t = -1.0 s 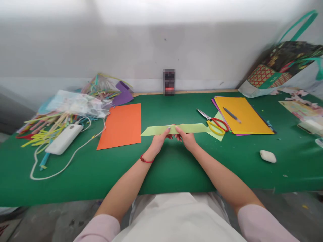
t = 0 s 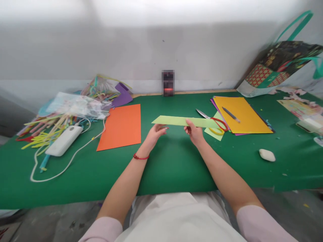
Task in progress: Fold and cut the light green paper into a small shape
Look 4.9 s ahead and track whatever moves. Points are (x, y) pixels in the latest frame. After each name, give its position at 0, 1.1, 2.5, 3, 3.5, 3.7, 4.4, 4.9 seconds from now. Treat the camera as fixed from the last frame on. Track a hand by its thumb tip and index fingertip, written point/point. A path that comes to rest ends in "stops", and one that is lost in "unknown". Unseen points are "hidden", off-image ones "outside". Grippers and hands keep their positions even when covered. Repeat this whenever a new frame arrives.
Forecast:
folded light green paper strip: (185, 122) (174, 129) (176, 136) (177, 134) (176, 128) stops
left hand: (167, 129)/(166, 122) (172, 129)/(172, 125) (175, 132)/(171, 136) (175, 136)/(178, 133) (172, 129)/(170, 131) (176, 132)/(175, 135) (174, 131)/(174, 127) (175, 131)/(176, 128)
right hand: (185, 118)/(187, 124) (175, 125)/(176, 130) (177, 126)/(175, 132) (177, 122)/(180, 128) (175, 127)/(175, 130) (177, 124)/(179, 130) (176, 124)/(180, 133) (175, 124)/(178, 134)

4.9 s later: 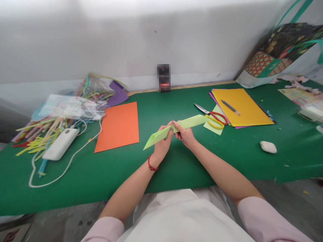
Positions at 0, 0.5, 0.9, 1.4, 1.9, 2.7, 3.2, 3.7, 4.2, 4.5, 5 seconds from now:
left hand: (172, 128)/(174, 124) (172, 127)/(174, 121) (172, 127)/(174, 121) (171, 129)/(173, 123) (169, 128)/(173, 124) (171, 131)/(170, 143) (171, 130)/(178, 137) (173, 129)/(175, 139) (174, 127)/(176, 139) (170, 125)/(178, 138) (173, 127)/(175, 139)
right hand: (172, 121)/(177, 130) (172, 124)/(175, 129) (173, 125)/(175, 129) (173, 125)/(175, 129) (177, 122)/(181, 126) (175, 127)/(180, 132) (174, 129)/(178, 133) stops

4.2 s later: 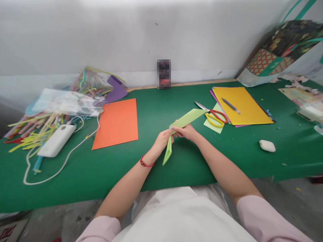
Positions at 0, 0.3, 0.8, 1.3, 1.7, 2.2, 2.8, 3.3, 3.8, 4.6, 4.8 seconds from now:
folded light green paper strip: (175, 126) (174, 126) (174, 125) (173, 125) (173, 126) (169, 125) (167, 127) (168, 130) (169, 129) (169, 135) (169, 135)
left hand: (174, 125)/(176, 137) (170, 123)/(178, 136) (173, 124)/(175, 137) (174, 123)/(177, 136) (175, 125)/(174, 136) (170, 122)/(170, 132) (166, 120)/(165, 134) (169, 125)/(164, 134) (168, 123)/(160, 133) (176, 131)/(165, 140) (176, 134)/(165, 141)
right hand: (170, 127)/(177, 133) (172, 126)/(178, 132) (171, 127)/(177, 133) (174, 120)/(175, 128) (172, 122)/(175, 127) (170, 124)/(171, 129) (168, 130)/(166, 126) (169, 133)/(166, 128) (166, 133)/(164, 130) (168, 142)/(169, 142) (169, 143)/(170, 143)

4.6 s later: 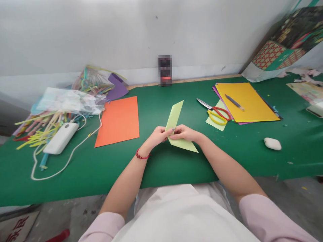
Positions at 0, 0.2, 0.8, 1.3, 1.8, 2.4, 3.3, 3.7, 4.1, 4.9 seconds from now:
folded light green paper strip: (170, 132) (170, 132) (163, 122) (168, 125) (171, 124) (176, 131) (172, 129) stops
red and yellow scissors: (213, 111) (213, 111) (213, 111) (213, 111) (213, 111) (213, 111) (213, 110) (210, 111) (214, 107) (191, 108)
left hand: (177, 129)/(166, 138) (177, 132)/(167, 139) (162, 114)/(160, 129) (167, 118)/(170, 134) (175, 121)/(173, 132) (172, 132)/(174, 128) (174, 131)/(177, 123) (173, 128)/(175, 121) (173, 129)/(175, 123) (172, 128)/(176, 121)
right hand: (169, 139)/(170, 140) (170, 141)/(171, 141) (169, 129)/(171, 132) (170, 121)/(178, 136) (171, 118)/(179, 133) (168, 130)/(181, 136) (217, 117)/(218, 113) (214, 116)/(215, 115) (212, 116)/(213, 111) (182, 105)/(183, 117)

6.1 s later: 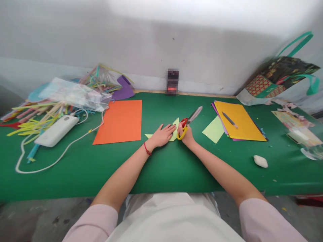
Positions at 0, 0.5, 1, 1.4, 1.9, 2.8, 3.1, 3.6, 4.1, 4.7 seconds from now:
red and yellow scissors: (188, 122) (192, 120) (190, 116) (185, 114) (184, 109) (190, 124) (189, 124) (190, 123) (185, 126) (189, 124)
right hand: (178, 121)/(181, 127) (180, 119)/(182, 125) (179, 117)/(182, 122) (175, 114)/(179, 119) (175, 108)/(179, 113) (177, 124)/(182, 133) (176, 124)/(181, 133) (176, 124)/(181, 132) (173, 129)/(179, 136) (177, 125)/(182, 133)

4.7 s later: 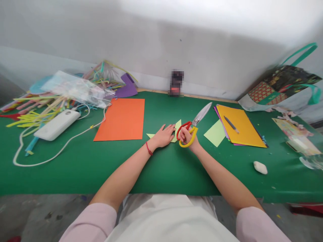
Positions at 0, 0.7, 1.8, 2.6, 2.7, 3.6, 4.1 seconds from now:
red and yellow scissors: (193, 125) (195, 121) (193, 119) (191, 122) (186, 125) (189, 124) (191, 124)

